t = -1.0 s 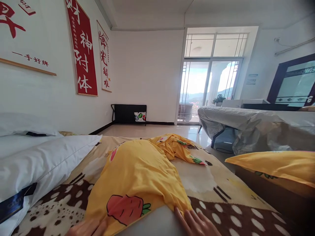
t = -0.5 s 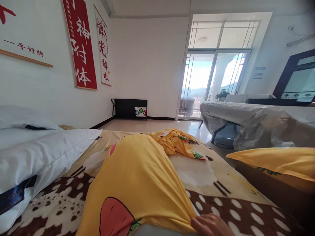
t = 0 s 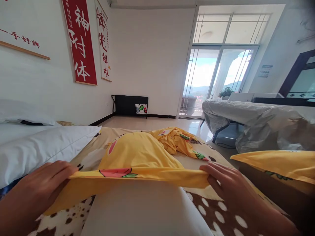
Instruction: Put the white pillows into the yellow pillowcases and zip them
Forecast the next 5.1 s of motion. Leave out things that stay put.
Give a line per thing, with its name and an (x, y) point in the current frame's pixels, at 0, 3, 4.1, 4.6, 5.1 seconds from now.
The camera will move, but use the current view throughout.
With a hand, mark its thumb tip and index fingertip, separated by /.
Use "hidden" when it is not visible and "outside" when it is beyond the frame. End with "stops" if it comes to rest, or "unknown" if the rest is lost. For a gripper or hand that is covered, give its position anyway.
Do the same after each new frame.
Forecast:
yellow printed pillowcase: (135, 161) (135, 146) stops
white pillow with navy stripe: (143, 210) hidden (143, 167) (148, 169) (147, 169)

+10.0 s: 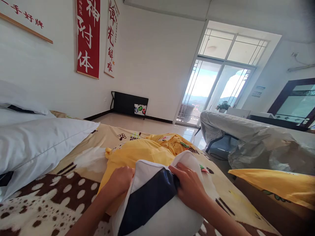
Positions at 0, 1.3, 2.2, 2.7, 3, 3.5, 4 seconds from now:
yellow printed pillowcase: (138, 155) (141, 162) (139, 157) (139, 159) (138, 157) (143, 164) (145, 164)
white pillow with navy stripe: (160, 200) (161, 217) (159, 212) (160, 220) (162, 212) (173, 219) hidden
left hand: (133, 175)/(131, 181) (142, 190)/(144, 191) (142, 179)/(145, 182) (146, 175)/(142, 180) (149, 172)/(144, 179) (157, 201)/(162, 198) (158, 203)/(164, 198)
right hand: (178, 184)/(170, 180) (184, 227)/(171, 209) (168, 184)/(152, 174) (171, 201)/(156, 190) (164, 185)/(158, 185) (187, 195)/(174, 183) unknown

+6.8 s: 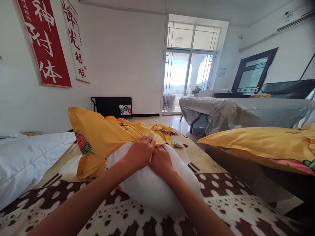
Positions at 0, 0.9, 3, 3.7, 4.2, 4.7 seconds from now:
yellow printed pillowcase: (108, 134) (106, 137) (143, 93) (94, 113) (154, 111) (183, 138)
white pillow with navy stripe: (153, 180) (159, 175) hidden (135, 122) (47, 143) (124, 174)
left hand: (149, 148)/(152, 145) (148, 150)/(146, 154) (174, 114)/(179, 110) (105, 138)/(102, 148) (89, 163)/(93, 173) (79, 189)/(79, 198)
right hand: (148, 150)/(149, 147) (140, 169)/(140, 154) unknown

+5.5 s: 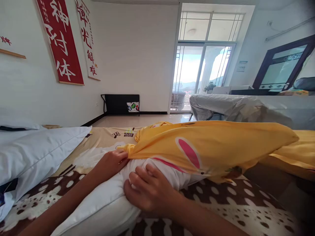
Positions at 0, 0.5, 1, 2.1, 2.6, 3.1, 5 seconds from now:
yellow printed pillowcase: (207, 146) (195, 137) (178, 135) (164, 137) (162, 137) (160, 140) (142, 157)
white pillow with navy stripe: (133, 190) (145, 165) (154, 159) (168, 155) (169, 158) (170, 162) (132, 188)
left hand: (128, 159)/(127, 163) (122, 136)/(120, 142) (126, 142)/(124, 145) (138, 148)/(140, 153) (138, 148)/(140, 155) (133, 160)/(133, 167) (81, 116)/(84, 126)
right hand: (131, 193)/(128, 187) (140, 161)/(145, 161) (133, 132)/(132, 133) (140, 151)/(139, 145) unknown

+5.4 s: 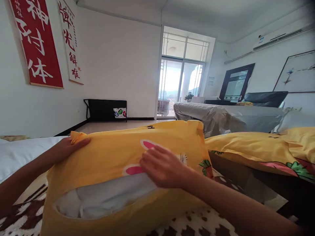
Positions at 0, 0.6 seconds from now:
white pillow with navy stripe: (116, 195) (149, 188)
left hand: (93, 138)/(88, 147) (82, 144)/(83, 139)
right hand: (147, 162)/(145, 164) (95, 195)/(91, 173)

